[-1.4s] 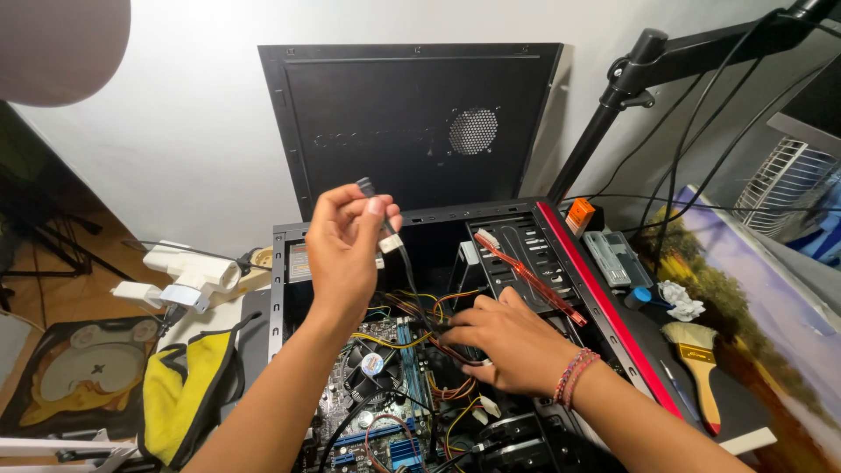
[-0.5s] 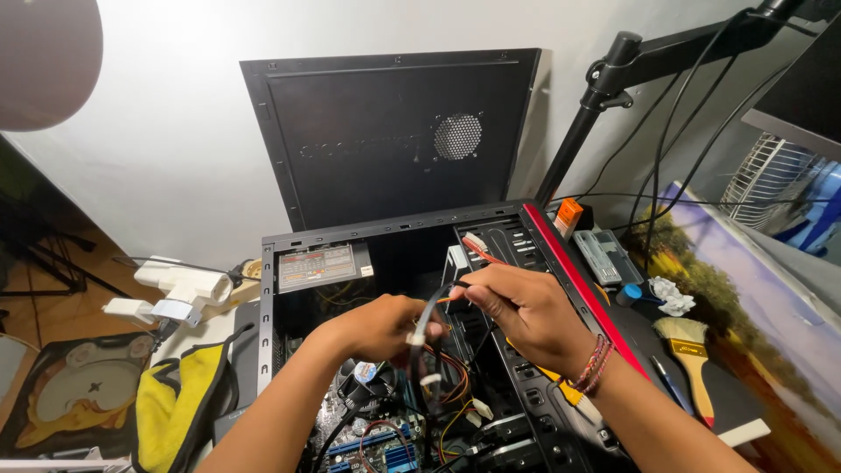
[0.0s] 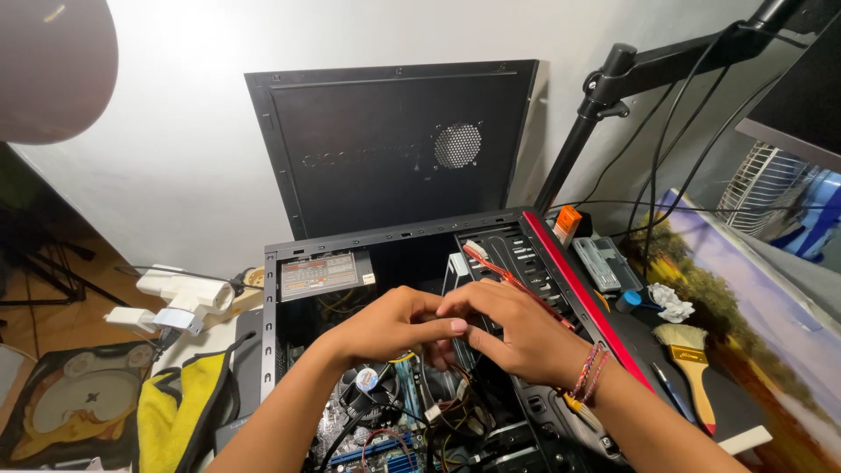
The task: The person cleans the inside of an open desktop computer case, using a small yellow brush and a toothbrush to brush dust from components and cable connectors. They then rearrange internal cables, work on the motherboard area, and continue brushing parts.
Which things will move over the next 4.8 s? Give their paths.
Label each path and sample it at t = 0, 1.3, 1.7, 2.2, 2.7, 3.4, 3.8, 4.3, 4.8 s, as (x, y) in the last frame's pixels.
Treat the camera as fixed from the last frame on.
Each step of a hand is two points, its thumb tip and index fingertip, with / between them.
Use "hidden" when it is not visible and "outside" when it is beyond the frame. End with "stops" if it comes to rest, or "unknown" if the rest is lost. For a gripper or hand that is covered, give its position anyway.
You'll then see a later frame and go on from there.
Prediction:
red toothbrush: (510, 279) (498, 274) (483, 258) (478, 276) (473, 276) (472, 267) (474, 268) stops
black power cable with connector: (442, 325) (443, 292) (439, 283) (431, 287) (432, 289) (432, 282) stops
left hand: (459, 324)/(464, 337) (432, 296)/(444, 290) (429, 285)/(432, 293) (429, 283)/(433, 292) (427, 288)/(439, 290) stops
right hand: (463, 334)/(451, 314) (507, 288)/(508, 274) (509, 265)/(501, 253) (485, 283)/(490, 277) (484, 283)/(487, 274) (489, 274)/(491, 268) stops

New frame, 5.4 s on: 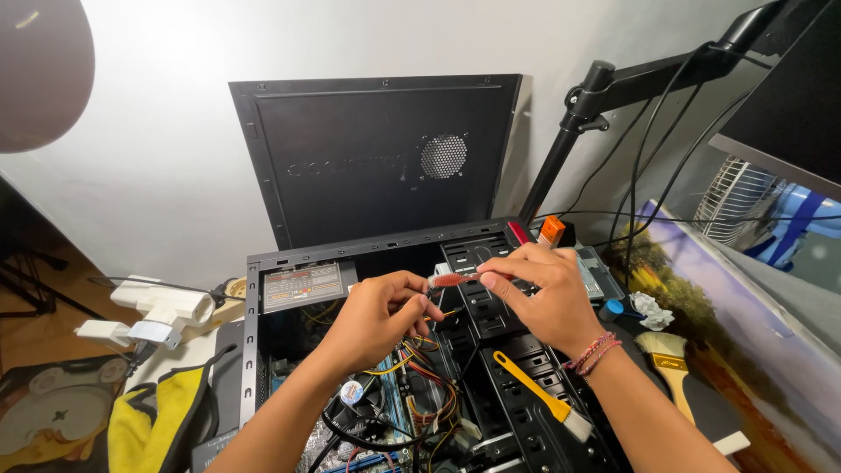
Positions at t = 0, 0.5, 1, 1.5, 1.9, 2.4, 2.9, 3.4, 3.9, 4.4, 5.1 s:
red toothbrush: (473, 277) (473, 279) (483, 275) (480, 274) (477, 285) (471, 291) (473, 278) (468, 285) (469, 282) (497, 253) (473, 261)
black power cable with connector: (430, 290) (430, 291) (432, 287) (434, 282) (433, 286) (434, 287) (430, 291) (428, 296) (428, 294) (431, 280) (425, 270)
left hand: (425, 297)/(433, 299) (424, 297)/(434, 294) (421, 295)/(431, 293) (421, 288)/(430, 285) (421, 287)/(427, 284) (424, 291)/(430, 288) (432, 295)/(424, 298) (434, 304)/(423, 300) (430, 300)/(423, 296) (428, 289)/(424, 289) (422, 279)/(423, 281)
right hand: (486, 283)/(486, 274) (487, 285)/(487, 275) (494, 280)/(494, 267) (490, 281)/(485, 272) (494, 286)/(486, 279) (488, 291)/(479, 284) (488, 284)/(479, 276) (483, 289)/(476, 281) (485, 287)/(479, 278) (508, 257)/(507, 250) (486, 276)/(480, 264)

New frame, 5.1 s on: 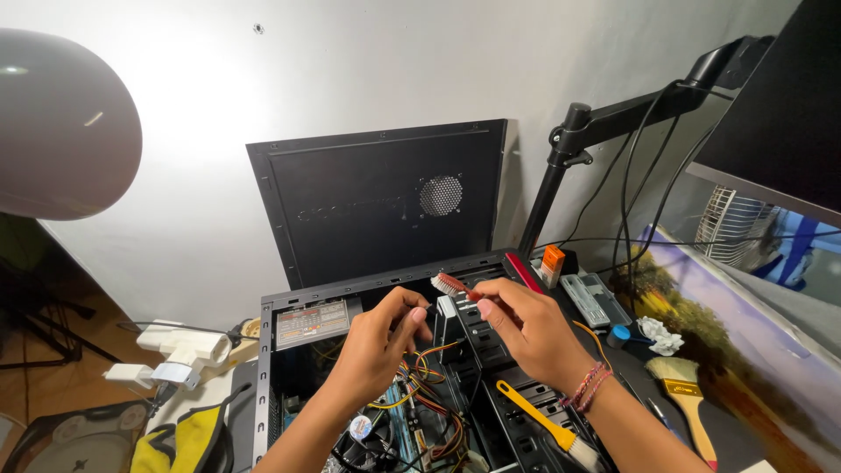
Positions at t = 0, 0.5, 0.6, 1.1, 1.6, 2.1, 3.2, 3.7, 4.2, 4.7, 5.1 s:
red toothbrush: (470, 293) (459, 310) (457, 308) (461, 310) (459, 308) (459, 309) (459, 309) (466, 307) (467, 302) (477, 292) (470, 298)
black power cable with connector: (426, 304) (425, 302) (425, 299) (426, 302) (424, 300) (423, 298) (426, 305) (428, 310) (427, 309) (415, 293) (409, 291)
left hand: (423, 312)/(425, 314) (421, 305)/(424, 304) (421, 303)/(425, 303) (421, 305)/(425, 307) (415, 303)/(417, 305) (414, 301)/(417, 302) (423, 307)/(430, 310) (428, 313)/(434, 323) (427, 315)/(429, 311) (418, 305)/(420, 278) (410, 299)/(401, 288)
right hand: (483, 307)/(477, 296) (466, 330)/(463, 311) (465, 327)/(463, 310) (467, 325)/(465, 311) (468, 326)/(467, 311) (469, 328)/(465, 311) (470, 326)/(466, 308) (478, 316)/(467, 303) (480, 309)/(474, 300) (487, 302)/(483, 290) (482, 307)/(475, 295)

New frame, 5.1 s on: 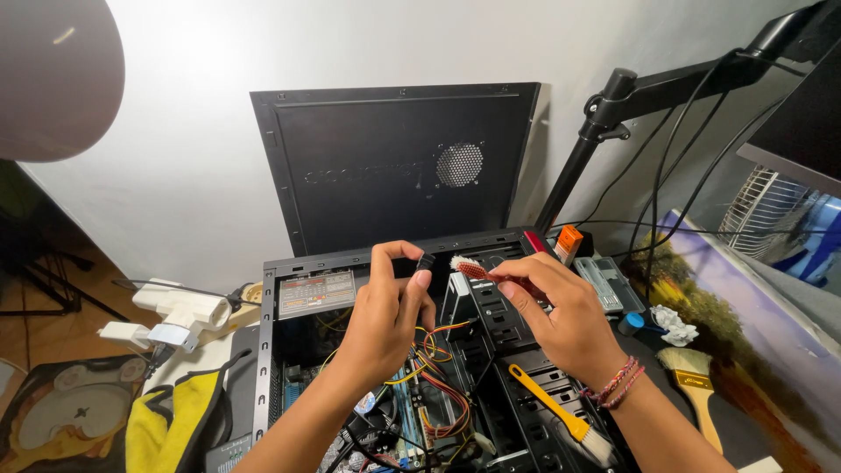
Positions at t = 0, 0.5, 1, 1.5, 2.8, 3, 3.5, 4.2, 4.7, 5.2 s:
red toothbrush: (491, 276) (502, 275) (498, 267) (470, 272) (490, 288) (499, 279) (500, 276) (504, 282) (510, 277) (521, 279)
black power cable with connector: (426, 264) (435, 268) (441, 279) (442, 284) (442, 292) (445, 290) stops
left hand: (426, 273)/(416, 260) (429, 275)/(423, 268) (431, 282)/(446, 275) (442, 294)/(443, 269) (445, 296)/(421, 243) (443, 297)/(420, 243) (446, 297)/(422, 242) (445, 294)/(427, 244) (450, 302)/(431, 241) (447, 299)/(426, 237)

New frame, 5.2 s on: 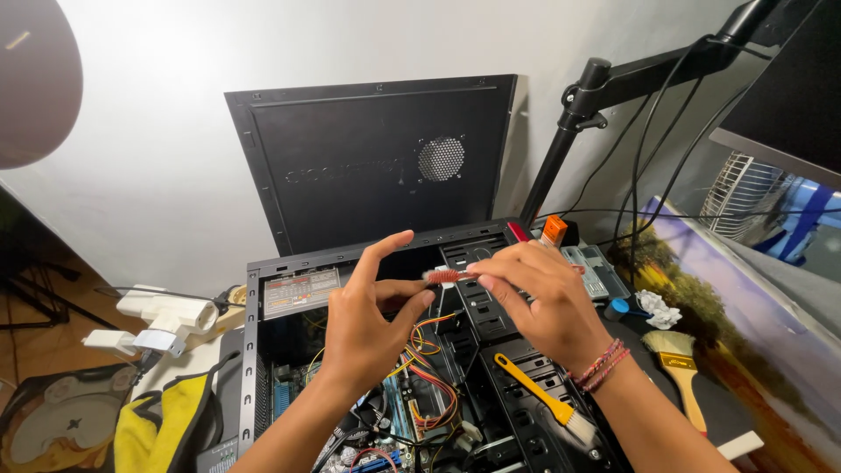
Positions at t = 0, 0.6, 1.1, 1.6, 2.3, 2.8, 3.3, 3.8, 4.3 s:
red toothbrush: (469, 275) (490, 285) (489, 287) (499, 303) stops
small yellow brush: (543, 395) (543, 395) (543, 395) (549, 406) (513, 379) (487, 296) (491, 275) stops
black power cable with connector: (432, 286) (433, 279) (437, 285) (433, 289) (436, 297) (430, 304) (432, 306) (432, 302) (436, 296)
left hand: (428, 295)/(405, 233) (429, 297)/(427, 270) (432, 301)/(430, 276) (429, 303)/(423, 258) (433, 308)/(426, 258) stops
right hand: (486, 283)/(476, 268) (491, 294)/(492, 285) (488, 296)/(504, 293) (512, 390)/(526, 364) (513, 380)/(519, 366) (505, 280)/(504, 274) (518, 273)/(519, 256) (509, 272)/(512, 260) (517, 271)/(521, 259)

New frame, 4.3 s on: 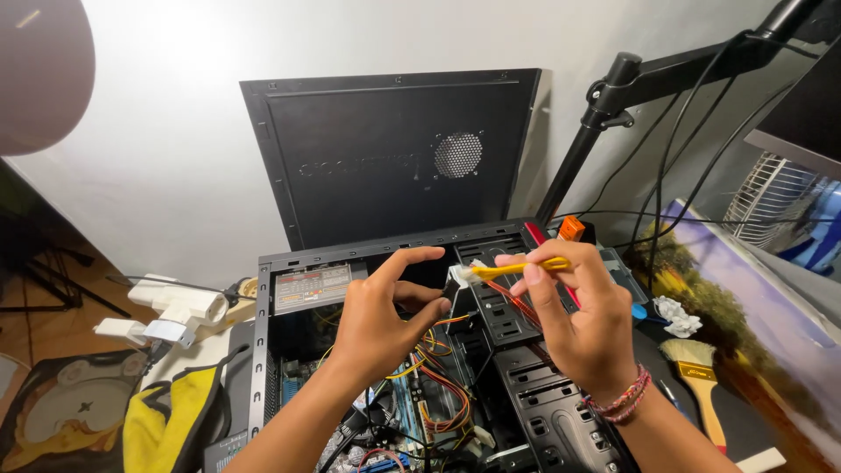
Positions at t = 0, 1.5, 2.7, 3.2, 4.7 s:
left hand: (445, 306)/(439, 253) (437, 292)/(437, 253) (435, 283)/(439, 279) stops
right hand: (534, 268)/(537, 256) (541, 267)/(549, 258) (531, 277)/(539, 267) (552, 263)/(559, 250) (552, 252)/(552, 241)

